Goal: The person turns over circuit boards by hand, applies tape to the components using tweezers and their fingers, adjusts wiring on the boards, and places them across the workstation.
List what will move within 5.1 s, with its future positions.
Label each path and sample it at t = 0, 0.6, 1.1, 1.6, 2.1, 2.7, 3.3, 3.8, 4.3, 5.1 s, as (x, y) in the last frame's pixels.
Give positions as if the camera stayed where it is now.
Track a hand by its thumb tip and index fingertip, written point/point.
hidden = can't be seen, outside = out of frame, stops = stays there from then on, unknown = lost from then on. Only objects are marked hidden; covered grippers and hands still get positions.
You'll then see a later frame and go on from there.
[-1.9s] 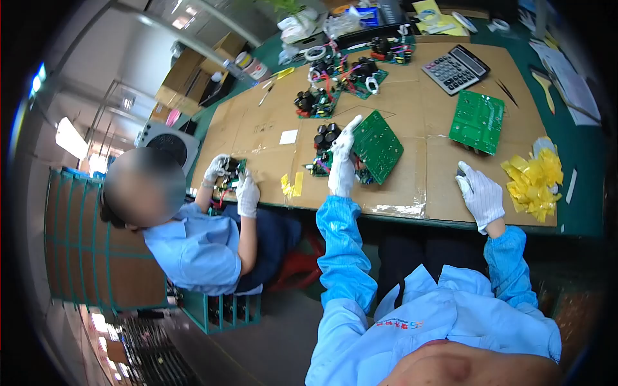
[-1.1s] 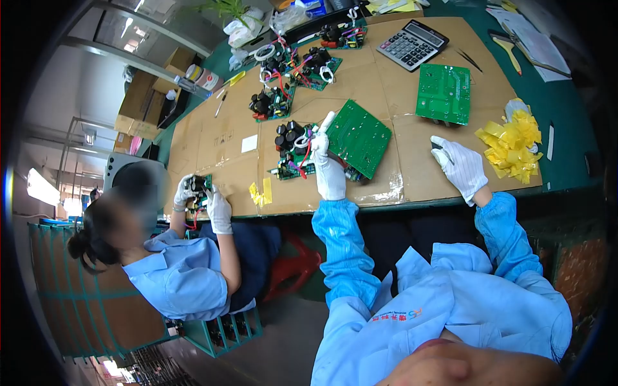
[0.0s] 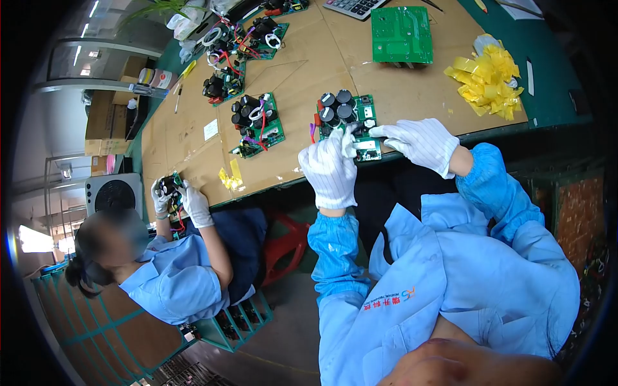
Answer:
small green circuit board with capacitors and wires: (349, 126) (349, 126) (349, 126) (348, 126) (332, 134) (180, 105) (192, 95) stops
small green circuit board with capacitors and wires: (402, 36) (402, 36) (402, 36) (402, 36) (402, 36) (402, 36) (402, 36) (402, 36) (402, 36) (415, 34)
small black tweezer tool: hidden hidden hidden hidden (431, 113) (404, 119) (406, 121) (400, 116) hidden hidden
left hand: (343, 142)/(339, 133) (345, 130)/(344, 127) (344, 131)/(344, 128) (345, 136)/(341, 130) (306, 126)/(295, 114) (155, 94)/(158, 105) (160, 110)/(146, 111) (191, 80)/(191, 48) unknown
right hand: (391, 140)/(375, 126) (392, 139)/(372, 135) (393, 137)/(372, 133) (492, 80)/(481, 63) (436, 120)/(429, 97) (408, 125)/(402, 101) (406, 126)/(402, 105) (404, 120)/(396, 101) (403, 135)/(411, 128) (361, 113)/(347, 95)

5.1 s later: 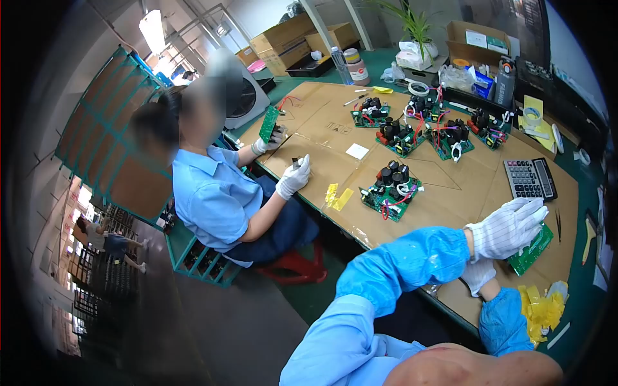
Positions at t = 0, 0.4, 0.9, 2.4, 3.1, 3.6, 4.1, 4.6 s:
small green circuit board with capacitors and wires: (531, 249) (520, 233) (520, 236) (507, 214) (457, 232) (459, 233) (449, 235) (443, 228)
small black tweezer tool: hidden hidden hidden hidden (462, 300) (481, 284) stops
left hand: (522, 245)/(538, 228) (539, 276)/(552, 254) (524, 279)/(538, 268) (527, 232)/(533, 225) (414, 280)/(431, 266) (472, 272)/(479, 245) (477, 268)/(477, 250) (457, 238)/(452, 225)
right hand: (452, 260)/(458, 239) (470, 277)/(474, 261) (474, 281)/(478, 265) (471, 258)/(472, 243) (460, 307)/(467, 290) (475, 289)/(486, 274) (486, 290)/(491, 272) (485, 291)/(492, 272)

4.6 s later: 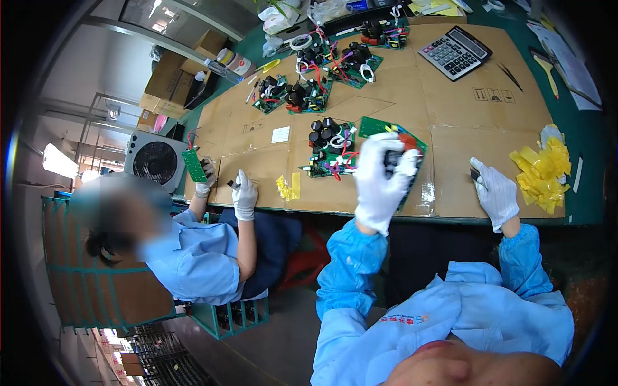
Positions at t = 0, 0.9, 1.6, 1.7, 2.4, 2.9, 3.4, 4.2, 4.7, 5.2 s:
small green circuit board with capacitors and wires: (394, 154) (278, 150) (284, 149) stops
desktop calculator: (455, 53) (455, 53) (455, 53) (455, 53) (454, 55) (446, 60) (446, 59) (503, 35) stops
small black tweezer tool: (474, 173) (472, 173) (433, 82) (419, 68) hidden hidden hidden hidden hidden hidden
left hand: (414, 156)/(400, 148) (292, 127)/(279, 125) (426, 114)/(423, 109) (422, 113)/(420, 109) (420, 114)/(419, 109) (418, 113)/(417, 108) (418, 112)/(418, 108) (419, 112)/(417, 108) (420, 108)/(416, 111) (413, 103)/(412, 102)
right hand: (480, 181)/(475, 160) (480, 179)/(476, 159) (440, 88)/(442, 84) (426, 74)/(427, 70) (474, 39)/(477, 40) (460, 51)/(471, 58) (467, 47)/(476, 55) (492, 43)/(492, 51) (526, 17)/(512, 11) unknown

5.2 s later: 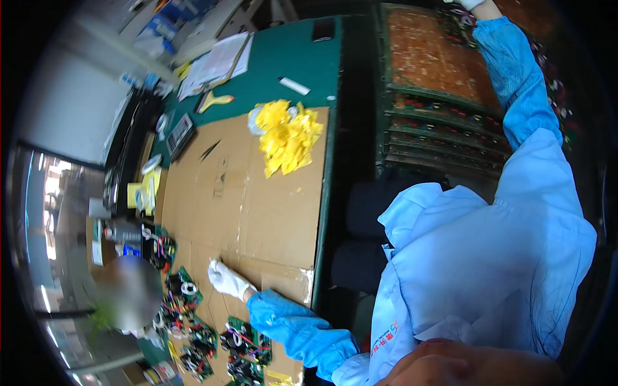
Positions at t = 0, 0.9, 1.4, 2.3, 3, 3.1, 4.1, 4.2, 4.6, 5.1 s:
large green double circuit board panel: (462, 21) (457, 23) (454, 21) (463, 10) (327, 31) (253, 95) (263, 259) (263, 259) (272, 249) (223, 268)
small black tweezer tool: hidden hidden hidden hidden hidden hidden (259, 178) (275, 167) (285, 189) (287, 226)
left hand: (215, 263)/(216, 261) (215, 278)/(214, 272) (216, 270)/(215, 274) (220, 268)/(219, 270) (212, 274)/(213, 273) (211, 286)/(209, 281) (209, 297)/(210, 286) (224, 296)/(220, 288) (323, 274)/(269, 262) (243, 296)/(226, 293)
right hand: outside (465, 25)/(463, 28) (440, 27)/(447, 26) (453, 1)/(456, 4) (375, 15)/outside (293, 53)/(273, 43) (264, 194)/(260, 204) (282, 180)/(275, 190) (298, 202)/(278, 208) (298, 166)/(284, 155)

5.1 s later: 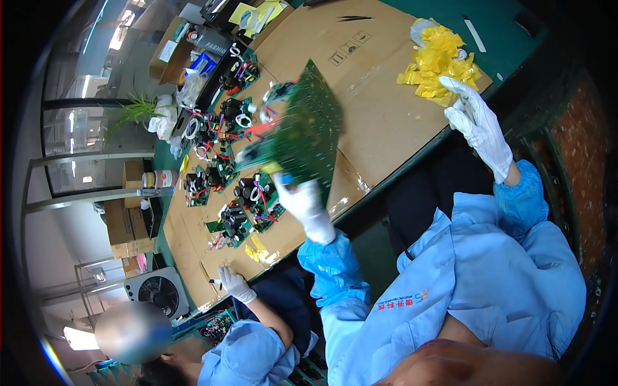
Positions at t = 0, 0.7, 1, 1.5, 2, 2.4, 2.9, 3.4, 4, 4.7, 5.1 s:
large green double circuit board panel: (301, 130) (352, 143) (355, 139) stops
small black tweezer tool: (396, 144) (361, 184) hidden hidden hidden (330, 160) (337, 166) (332, 165) (336, 169) (355, 142) (362, 146)
left hand: (305, 172)/(287, 154) (306, 196)/(323, 166) (329, 194)/(333, 170) (335, 199)/(339, 181) (322, 203)/(334, 169) (330, 204)/(338, 174) (330, 206)/(338, 173) (333, 204)/(339, 173) (332, 207)/(337, 173) (330, 204)/(337, 175) (334, 206)/(340, 178)
right hand: (447, 108)/(441, 85) (376, 190)/(359, 178) (371, 206)/(349, 192) (378, 208)/(352, 193) (371, 183)/(354, 172) (347, 167)/(330, 160) (349, 173)/(328, 155) (348, 172)/(331, 156) (348, 176)/(327, 159) (369, 148)/(349, 138) (375, 150)/(352, 138)

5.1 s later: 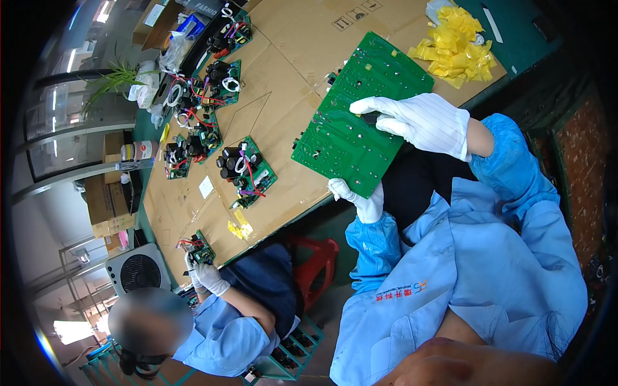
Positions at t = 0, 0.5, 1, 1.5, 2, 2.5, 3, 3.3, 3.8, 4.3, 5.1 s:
small black tweezer tool: (371, 118) (388, 120) (403, 123) (402, 122) (402, 120) (403, 119) (388, 87) (378, 67) (401, 121) (389, 102) (369, 72)
right hand: (386, 123)/(361, 107) (384, 116)/(362, 102) (417, 129)/(398, 112) (411, 130)/(396, 110) (408, 80)/(387, 66) (415, 126)/(398, 111) (409, 117)/(396, 104) (392, 79)/(378, 66) (418, 130)/(411, 126) (416, 105)/(399, 95) (379, 80)/(362, 68)

